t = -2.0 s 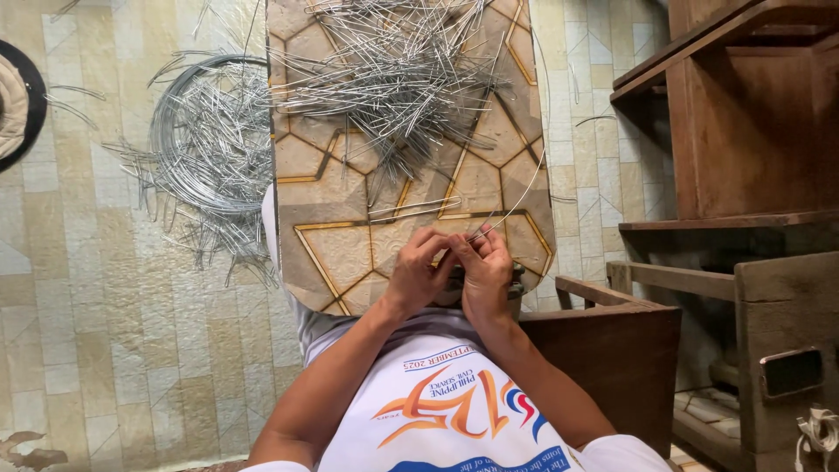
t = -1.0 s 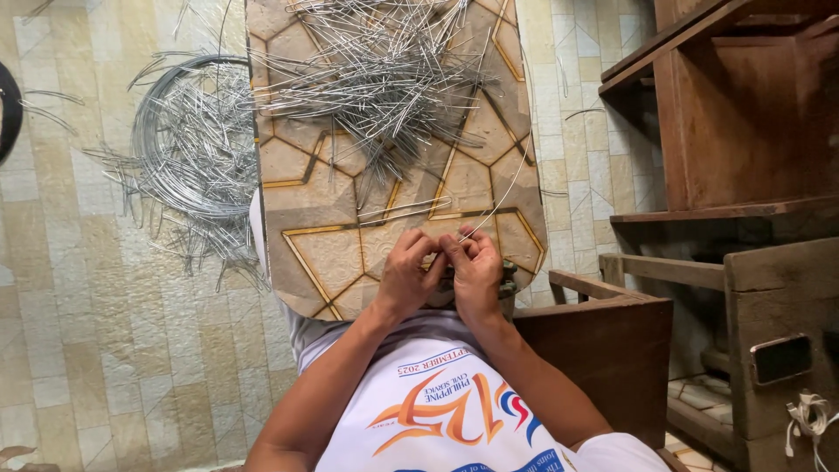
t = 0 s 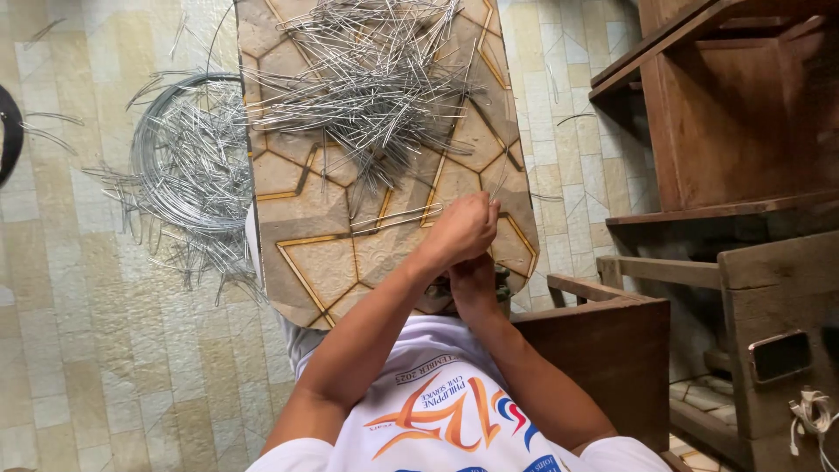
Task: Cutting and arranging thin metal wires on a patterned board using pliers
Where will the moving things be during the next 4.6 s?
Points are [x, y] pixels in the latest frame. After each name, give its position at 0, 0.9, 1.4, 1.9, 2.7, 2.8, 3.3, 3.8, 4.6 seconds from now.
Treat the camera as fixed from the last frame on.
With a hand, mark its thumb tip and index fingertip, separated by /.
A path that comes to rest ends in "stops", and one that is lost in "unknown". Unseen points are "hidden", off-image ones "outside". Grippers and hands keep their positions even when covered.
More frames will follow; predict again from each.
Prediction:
long thin silver wire: [506, 151] [513, 139] [515, 138] [512, 135] [525, 88] [527, 83] [539, 109] [531, 142] [541, 139]
left hand: [502, 204]/[490, 215] [504, 207]/[496, 217] [502, 199]/[495, 215] [503, 200]/[499, 216] [449, 246]/[453, 246] [445, 245]/[447, 247] [402, 243]/[402, 245] [363, 246]/[365, 246] [352, 253]/[347, 256]
right hand: [444, 257]/[445, 256] [453, 256]/[458, 258] [452, 259]/[456, 253] [452, 260]/[455, 248] [525, 136]/[535, 126] [529, 130]/[521, 126] [512, 185]/[506, 176] [451, 228]/[457, 228] [437, 224]/[440, 226]

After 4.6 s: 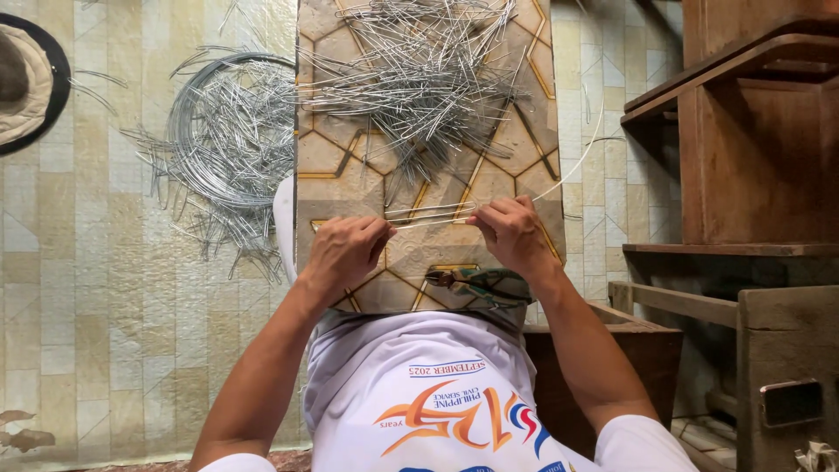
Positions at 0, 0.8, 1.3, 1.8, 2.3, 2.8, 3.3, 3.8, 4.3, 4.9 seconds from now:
long thin silver wire: [590, 147] [570, 181] [572, 183] [575, 188] [575, 188] [574, 188] [577, 195] [574, 194] [576, 196] [578, 201]
left hand: [387, 235]/[381, 237] [422, 239]/[421, 241] [425, 243]/[424, 247] [430, 246]/[431, 247] [429, 246]/[432, 246] [428, 246]/[429, 248] [437, 255]/[435, 257] [435, 256]/[435, 262] stops
right hand: [471, 219]/[475, 221] [487, 315]/[494, 297] [497, 315]/[494, 324] [490, 308]/[487, 318] [486, 306]/[485, 318] [486, 306]/[484, 317] [470, 321]/[480, 294] [460, 333]/[476, 322] [457, 329]/[477, 321] [457, 316]/[473, 320]

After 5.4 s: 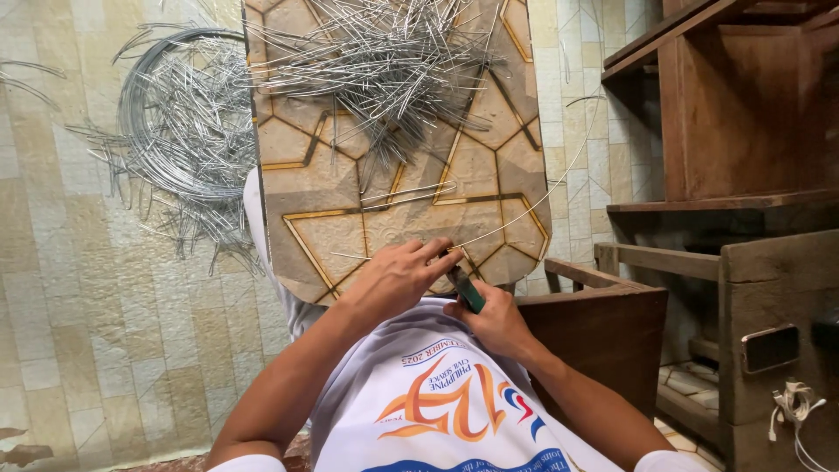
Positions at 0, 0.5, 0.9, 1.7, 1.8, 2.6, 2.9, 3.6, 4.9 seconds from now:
long thin silver wire: [564, 177] [564, 169] [545, 152] [554, 121] [556, 119] [549, 142] [552, 169] [552, 188] [555, 195]
left hand: [431, 267]/[459, 254] [433, 266]/[456, 254] [411, 258]/[430, 249] [397, 242]/[432, 231] [395, 207]/[434, 192] [438, 255]/[444, 233] [391, 257]/[395, 257] [362, 243]/[373, 238] [348, 240]/[355, 240]
right hand: [443, 309]/[460, 305] [448, 305]/[462, 305] [470, 306]/[475, 280] [493, 220]/[492, 215] [493, 220]/[492, 214] [447, 245]/[448, 243] [422, 250]/[427, 252] [420, 238]/[415, 242] [454, 237]/[432, 235]

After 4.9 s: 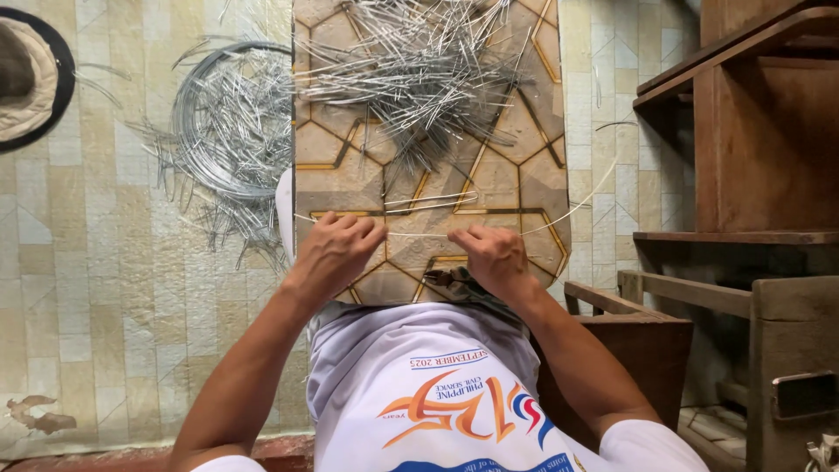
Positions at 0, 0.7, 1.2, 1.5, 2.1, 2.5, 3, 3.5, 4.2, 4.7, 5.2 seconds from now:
long thin silver wire: [577, 207] [569, 216] [558, 221] [550, 228] [546, 234] [531, 246] [523, 246] [506, 248] [500, 250] [498, 253] [492, 256]
left hand: [371, 237]/[378, 237] [400, 240]/[412, 239] [384, 240]/[396, 240] [416, 244]/[418, 243] [389, 242]/[404, 241] [379, 250]/[393, 246] [375, 246]/[386, 245] [365, 241]/[377, 242] [411, 259]/[425, 250] [407, 262]/[425, 253] [406, 262]/[422, 259]
right hand: [473, 243]/[451, 239] [462, 244]/[443, 244] [466, 243]/[444, 242] [455, 246]/[437, 243] [462, 246]/[446, 244] [464, 249]/[445, 248] [451, 254]/[439, 257] [463, 249]/[446, 247] [457, 250]/[447, 254] [466, 255]/[449, 260] [472, 260]/[459, 261]

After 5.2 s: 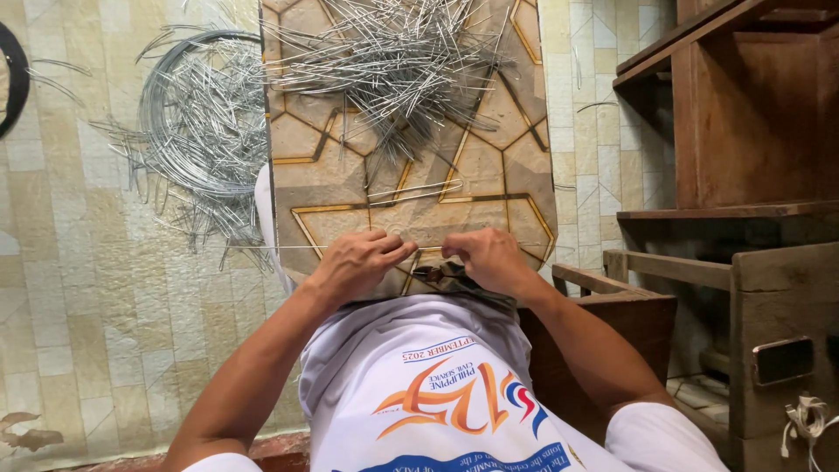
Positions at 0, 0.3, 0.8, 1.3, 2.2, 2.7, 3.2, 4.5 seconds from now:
long thin silver wire: [478, 245] [472, 240] [466, 239] [457, 240] [447, 231] [436, 230] stops
left hand: [392, 255]/[408, 252] [408, 252]/[427, 244] [407, 248]/[423, 244] [398, 243]/[404, 245] [375, 242]/[382, 237] [404, 238]/[404, 237] [392, 242]/[390, 243] [384, 230]/[389, 231]
right hand: [458, 249]/[445, 251] [454, 246]/[442, 242] [456, 243]/[449, 244] [481, 239]/[457, 244] [480, 235]/[467, 244] [466, 233]/[448, 234] [475, 234]/[454, 237] [485, 229]/[459, 230]

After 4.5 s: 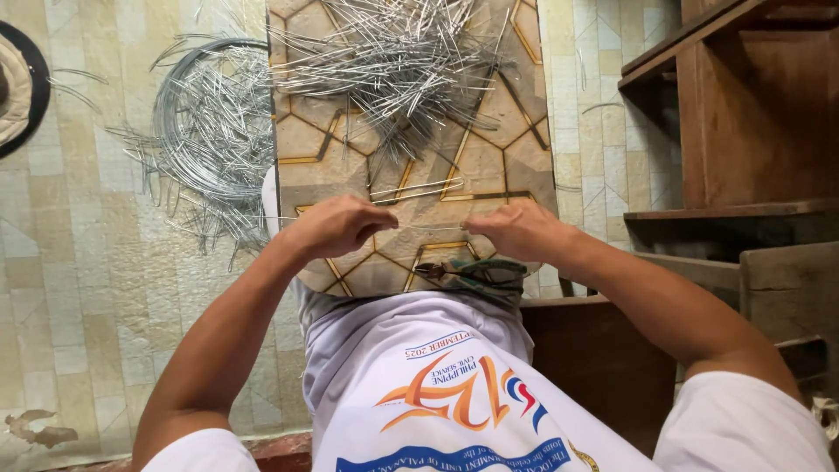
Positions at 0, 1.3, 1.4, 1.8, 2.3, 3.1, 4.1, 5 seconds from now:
long thin silver wire: [433, 227] [433, 227] [435, 226] [436, 220] [420, 237] [405, 236] [396, 222] [364, 215]
left hand: [384, 227]/[390, 228] [370, 236]/[380, 236] [369, 234]/[377, 234] [435, 229]/[438, 225] [422, 244]/[440, 238] [379, 247]/[405, 237] [350, 232]/[370, 225] [330, 221]/[346, 220]
right hand: [484, 226]/[459, 227] [494, 224]/[482, 225] [490, 224]/[482, 223] [463, 227]/[453, 225] [477, 234]/[467, 234] [495, 221]/[473, 217] [514, 206]/[501, 205] [546, 200]/[536, 195]

